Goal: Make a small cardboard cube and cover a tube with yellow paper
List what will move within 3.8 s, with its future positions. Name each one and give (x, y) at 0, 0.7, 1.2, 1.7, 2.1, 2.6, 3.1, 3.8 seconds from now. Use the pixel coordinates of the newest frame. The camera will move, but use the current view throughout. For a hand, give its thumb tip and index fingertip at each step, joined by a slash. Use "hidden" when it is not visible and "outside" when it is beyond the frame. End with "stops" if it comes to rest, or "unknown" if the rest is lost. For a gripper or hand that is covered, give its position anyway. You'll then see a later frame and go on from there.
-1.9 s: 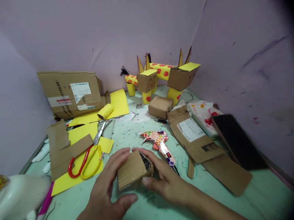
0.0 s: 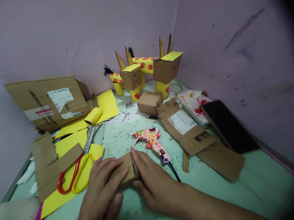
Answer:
small brown cardboard cube: (127, 171) (128, 171) (130, 170) (127, 172) (122, 177) (123, 180) stops
left hand: (119, 191)/(128, 168) (124, 189)/(131, 167) (124, 186)/(133, 166) (125, 191)/(132, 167) (116, 193)/(119, 171) (119, 196)/(121, 185) (118, 193)/(120, 181) (127, 211)/(113, 160)
right hand: (136, 188)/(129, 150) (139, 187)/(130, 151) (139, 184)/(130, 151) (140, 184)/(129, 184) (138, 187)/(130, 183) (137, 189)/(127, 188) (144, 185)/(135, 174) (144, 187)/(132, 180)

